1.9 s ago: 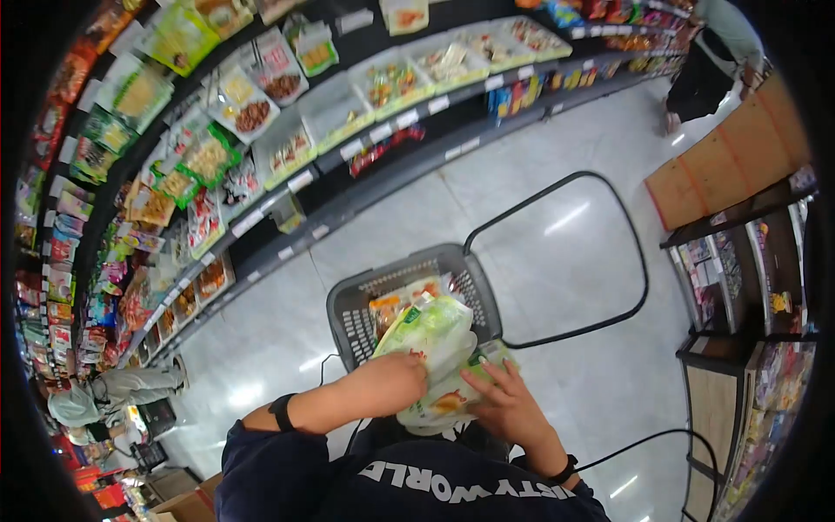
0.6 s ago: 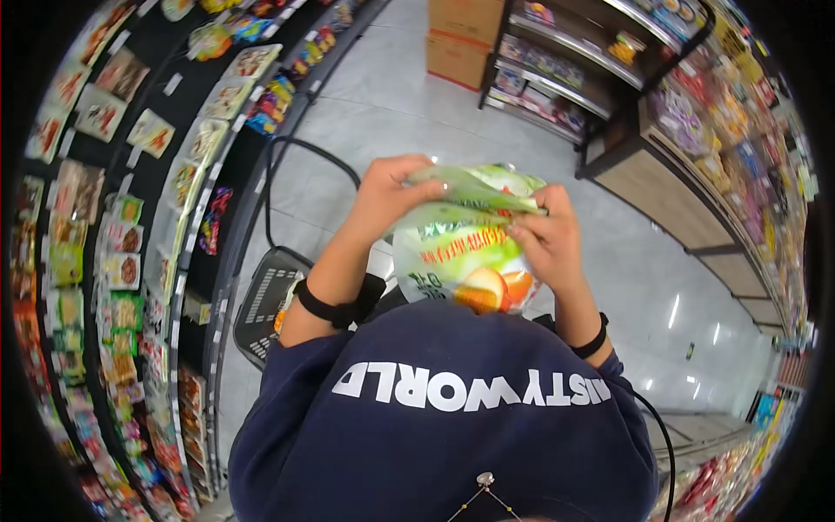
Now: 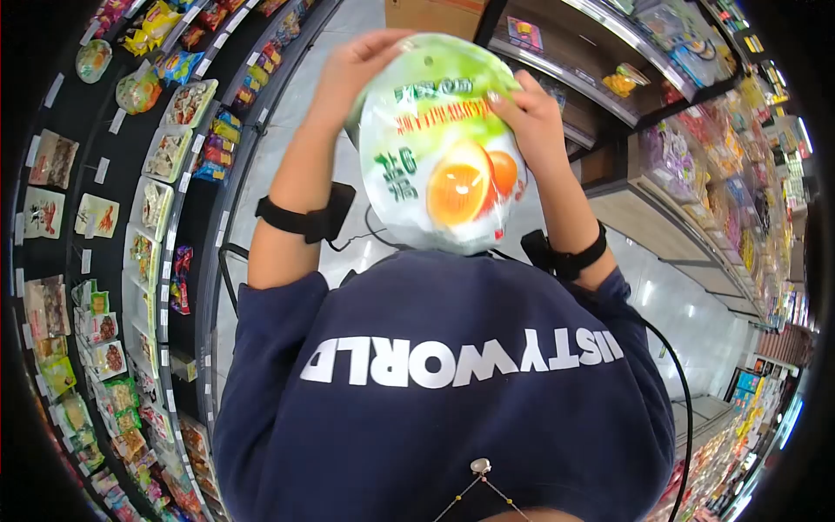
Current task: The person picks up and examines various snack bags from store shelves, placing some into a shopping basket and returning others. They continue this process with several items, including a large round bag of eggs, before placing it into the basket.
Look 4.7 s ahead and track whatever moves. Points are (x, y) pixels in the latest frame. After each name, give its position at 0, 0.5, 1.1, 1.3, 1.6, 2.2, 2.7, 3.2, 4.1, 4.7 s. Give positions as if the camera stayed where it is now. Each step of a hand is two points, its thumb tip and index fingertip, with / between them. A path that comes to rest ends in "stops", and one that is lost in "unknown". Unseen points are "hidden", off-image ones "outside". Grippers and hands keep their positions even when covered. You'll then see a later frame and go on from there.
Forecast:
round green and white egg bag with two eggs pictured: (441, 144) outside (193, 18) (171, 20) (154, 17) (110, 42) (105, 35) (103, 41) (106, 40) (106, 47)
left hand: (395, 54)/(397, 47) outside (172, 28)/(172, 30) (156, 25)/(155, 28) (139, 23)/(138, 25) (94, 51)/(94, 54) unknown
right hand: (488, 104)/(492, 106) outside (203, 1)/outside (181, 6)/(190, 1) (168, 6)/outside outside outside outside outside outside

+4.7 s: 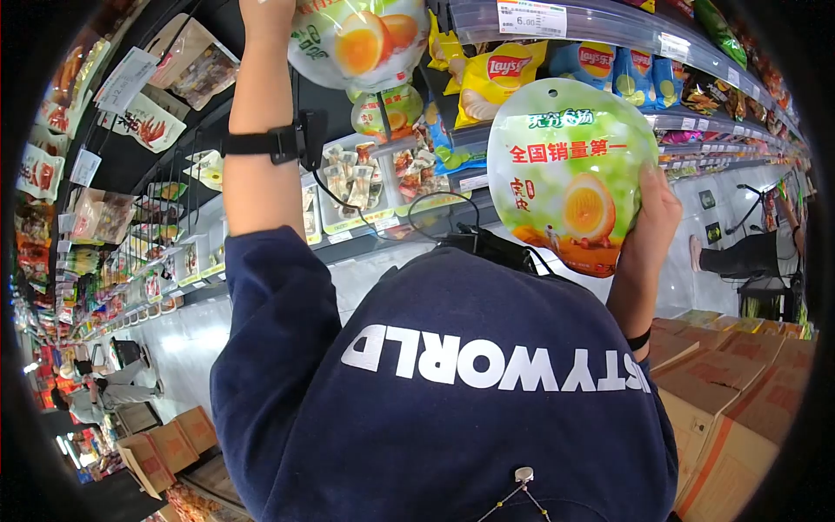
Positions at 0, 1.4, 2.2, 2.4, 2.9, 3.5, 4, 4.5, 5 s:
round green and white egg bag with two eggs pictured: (357, 26) outside stops
round green and orange egg bag: (571, 175) (409, 200) (402, 169) (407, 151) (404, 171) (409, 166) (409, 156) (404, 152) (398, 122)
round green and blue egg bag: hidden (539, 157) (563, 167) (575, 177) (580, 187) (583, 190) (590, 190) (582, 191) (582, 191)
left hand: outside (363, 179)/(367, 176) (370, 162)/(373, 153) (380, 154)/(385, 141) (374, 150)/(384, 144) (385, 138)/(381, 135) (393, 133)/(381, 138) (390, 130)/(379, 135) (371, 94)/(369, 96)
right hand: (646, 165)/(626, 171) (574, 162)/(568, 149) (604, 172)/(621, 143) (615, 186)/(630, 162) (618, 195)/(631, 179) stops

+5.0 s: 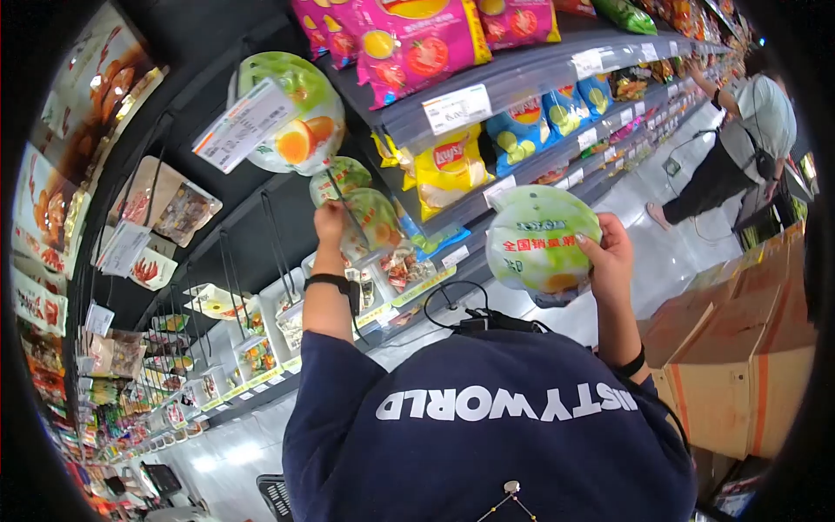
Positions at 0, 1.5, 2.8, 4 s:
round green and blue egg bag: (544, 245) (373, 266) (306, 174) (296, 139)
round green and orange egg bag: hidden (491, 206) (555, 232) (486, 263)
left hand: (338, 204)/(337, 206) (309, 236)/(309, 231) (232, 137)/(227, 126) (425, 267)/(424, 253)
right hand: (579, 236)/(587, 220) (541, 181)/(559, 185) (598, 217)/(614, 227) (515, 254)/(538, 253)

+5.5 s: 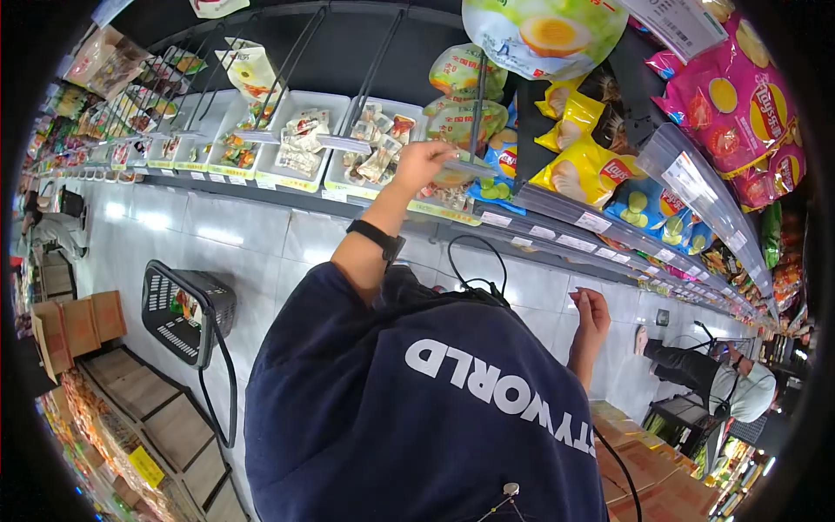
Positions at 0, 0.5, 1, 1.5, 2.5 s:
round green and orange egg bag: (451, 170) (458, 175) (452, 151) (462, 130) (462, 130)
gray shopping basket with long black handle: (188, 313) (188, 313) (188, 313) (188, 313) (138, 379)
left hand: (451, 157)/(452, 150) (468, 151)/(464, 150) (469, 138)/(461, 136) (420, 206)/(413, 198) (230, 434)/(232, 434)
right hand: (585, 295)/(581, 291) (593, 302)/(588, 299) (596, 304)/(591, 301) (546, 289)/(541, 296) (199, 325)/(204, 326)

